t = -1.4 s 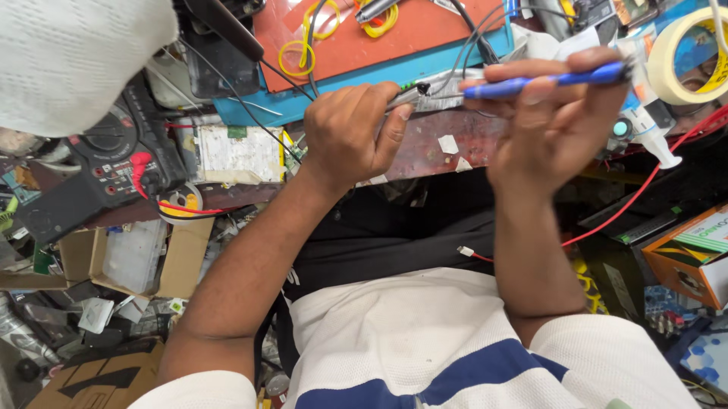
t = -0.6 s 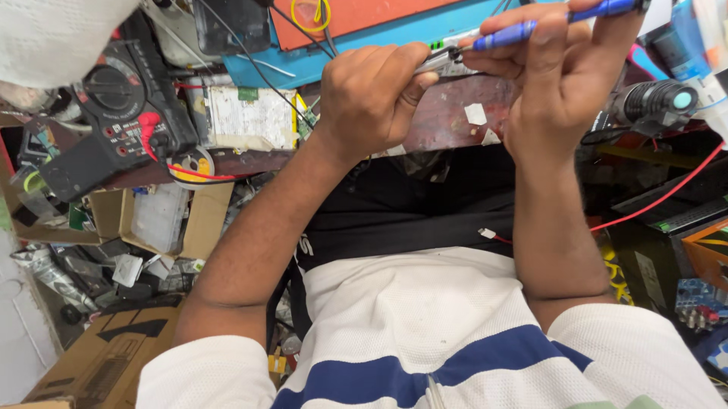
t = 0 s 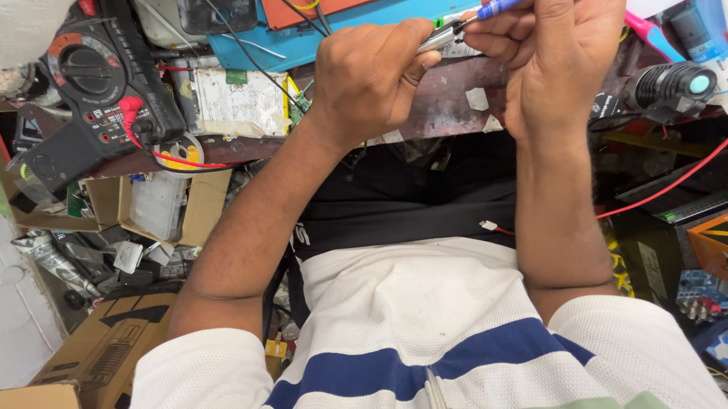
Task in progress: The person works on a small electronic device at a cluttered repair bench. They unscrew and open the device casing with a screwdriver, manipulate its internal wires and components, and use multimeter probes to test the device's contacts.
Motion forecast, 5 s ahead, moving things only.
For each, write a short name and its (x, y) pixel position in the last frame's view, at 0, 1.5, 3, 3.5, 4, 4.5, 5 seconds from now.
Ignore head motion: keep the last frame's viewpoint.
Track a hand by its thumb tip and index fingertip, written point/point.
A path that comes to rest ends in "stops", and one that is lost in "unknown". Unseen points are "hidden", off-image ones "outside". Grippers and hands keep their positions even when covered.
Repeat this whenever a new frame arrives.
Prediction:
blue precision screwdriver: (500, 6) (523, 29) (497, 67) (497, 68) (475, 74) (486, 60) (491, 81)
gray and black neckband earphones: (438, 38) (443, 33) hidden hidden hidden (445, 74) (441, 108)
left hand: (438, 53)/(426, 28) (402, 71)/(421, 6) unknown
right hand: outside (465, 42)/(466, 33) (450, 57)/(463, 70) (447, 63)/(461, 75) (421, 81)/(436, 69) (452, 55)/(464, 49) (441, 64)/(460, 50)

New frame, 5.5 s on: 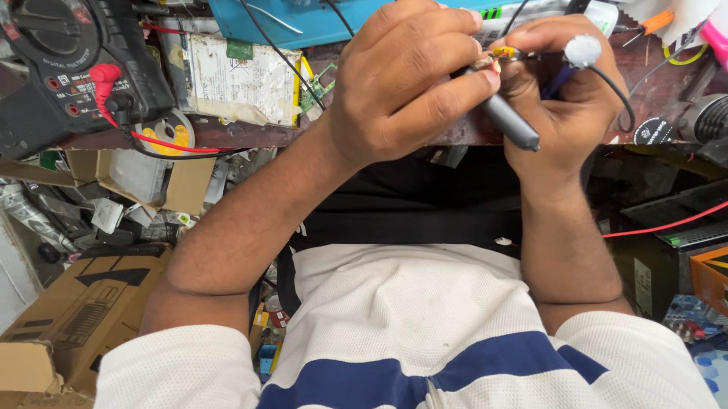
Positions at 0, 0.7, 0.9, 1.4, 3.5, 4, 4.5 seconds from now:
blue precision screwdriver: (564, 73) (618, 77) (608, 86) outside (686, 70) (672, 79) (519, 117)
gray and black neckband earphones: (503, 114) (573, 16) (559, 23) (438, 35) outside outside outside
left hand: (481, 79)/(487, 71) outside outside outside outside outside outside
right hand: (502, 55)/(522, 47) (710, 23)/outside (665, 5)/(569, 24) (705, 19)/outside (685, 47)/(665, 10) (666, 57)/(642, 20) (487, 76)/(509, 88)

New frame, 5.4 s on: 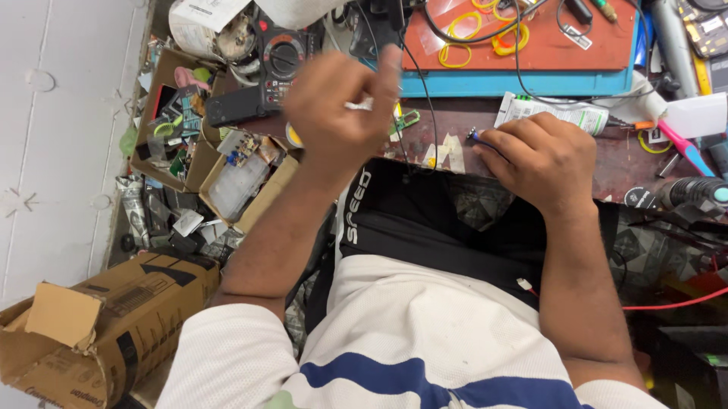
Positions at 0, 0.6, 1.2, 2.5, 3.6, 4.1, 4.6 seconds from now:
blue precision screwdriver: (487, 144) (505, 145) (497, 139) (489, 139) (454, 141) (480, 135) (480, 135)
black neckband earphones: (394, 17) (394, 17) (408, 39) hidden (352, 33) (350, 33) (354, 54)
left hand: (392, 53)/(364, 101) outside/(357, 21) (398, 26)/(412, 35) (423, 74)/(414, 43) (324, 31)/(348, 41) (327, 27)/(356, 49) (344, 30)/(385, 50)
right hand: (479, 144)/(487, 139) (490, 132)/(500, 133) (490, 123)/(501, 128) (476, 127)/(493, 129) (455, 150)/(464, 137) (536, 88)/(540, 85) (619, 68)/(628, 51)

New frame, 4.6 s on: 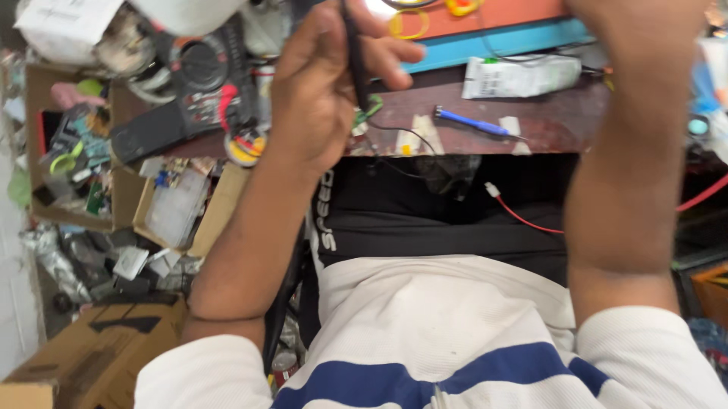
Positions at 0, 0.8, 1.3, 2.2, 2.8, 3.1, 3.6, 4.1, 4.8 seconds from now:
black neckband earphones: (355, 57) (381, 64) (382, 72) (382, 48) (379, 40) (377, 38) (375, 36) (373, 28) (376, 37)
green craft knife with curved blade: hidden hidden (468, 141) (445, 113) (442, 116) (440, 102) (456, 104) stops
left hand: (320, 22)/(372, 38) (344, 25)/(387, 54) (344, 27)/(392, 49) (354, 17)/(387, 34) (354, 20)/(382, 32) (350, 17)/(379, 29) (354, 19)/(382, 28) (358, 21)/(376, 16) (364, 30)/(380, 19)
right hand: (593, 17)/outside (603, 123)/(607, 93) (427, 106)/(453, 86) (404, 85)/(424, 66) (395, 83)/(413, 63) (384, 71)/(408, 55) (396, 78)/(414, 50) (399, 69)/(416, 63) (412, 75)/(426, 69)

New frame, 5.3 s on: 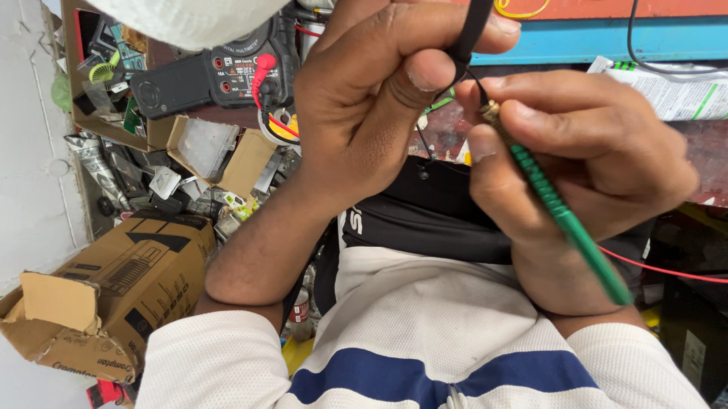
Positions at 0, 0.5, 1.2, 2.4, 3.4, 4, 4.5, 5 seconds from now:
black neckband earphones: (462, 55) (471, 57) (466, 58) (454, 57) (411, 102) (421, 105) (423, 104) (428, 102)
green craft knife with curved blade: (553, 202) (592, 175) (542, 182) (599, 150) (562, 221) (571, 219) (583, 199) hidden
left hand: (446, 69)/(474, 43) (457, 65)/(486, 40) (453, 67)/(477, 40) (430, 67)/(453, 41) (392, 53)/(407, 84) (412, 56)/(421, 92) (418, 59)/(426, 89) (420, 59)/(428, 87)
right hand: (481, 131)/(511, 133) (528, 119)/(529, 121) (496, 126)/(531, 122) (516, 112)/(522, 110) (458, 149)/(489, 158) (473, 141)/(507, 139) (484, 146)/(520, 141) unknown

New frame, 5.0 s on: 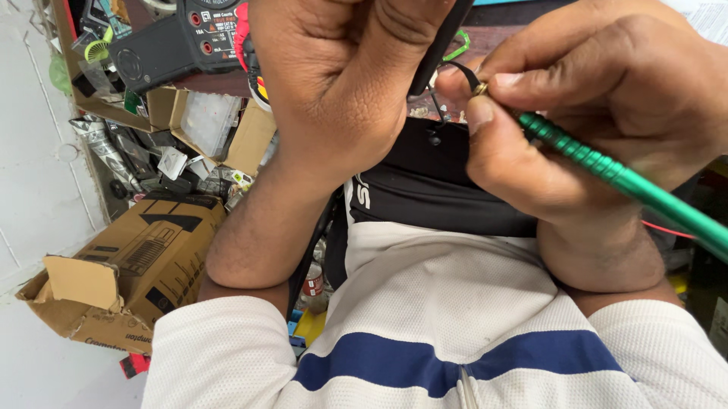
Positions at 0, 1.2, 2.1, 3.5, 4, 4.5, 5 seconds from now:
black neckband earphones: (440, 45) hidden hidden (485, 30) (513, 2) outside outside
green craft knife with curved blade: hidden (573, 181) (583, 90) hidden (700, 165) (674, 169) (660, 178)
left hand: outside/(441, 27) (438, 2)/(456, 32) outside/(426, 54) (461, 16)/(500, 8) (519, 66)/outside (531, 48)/outside (535, 49)/outside

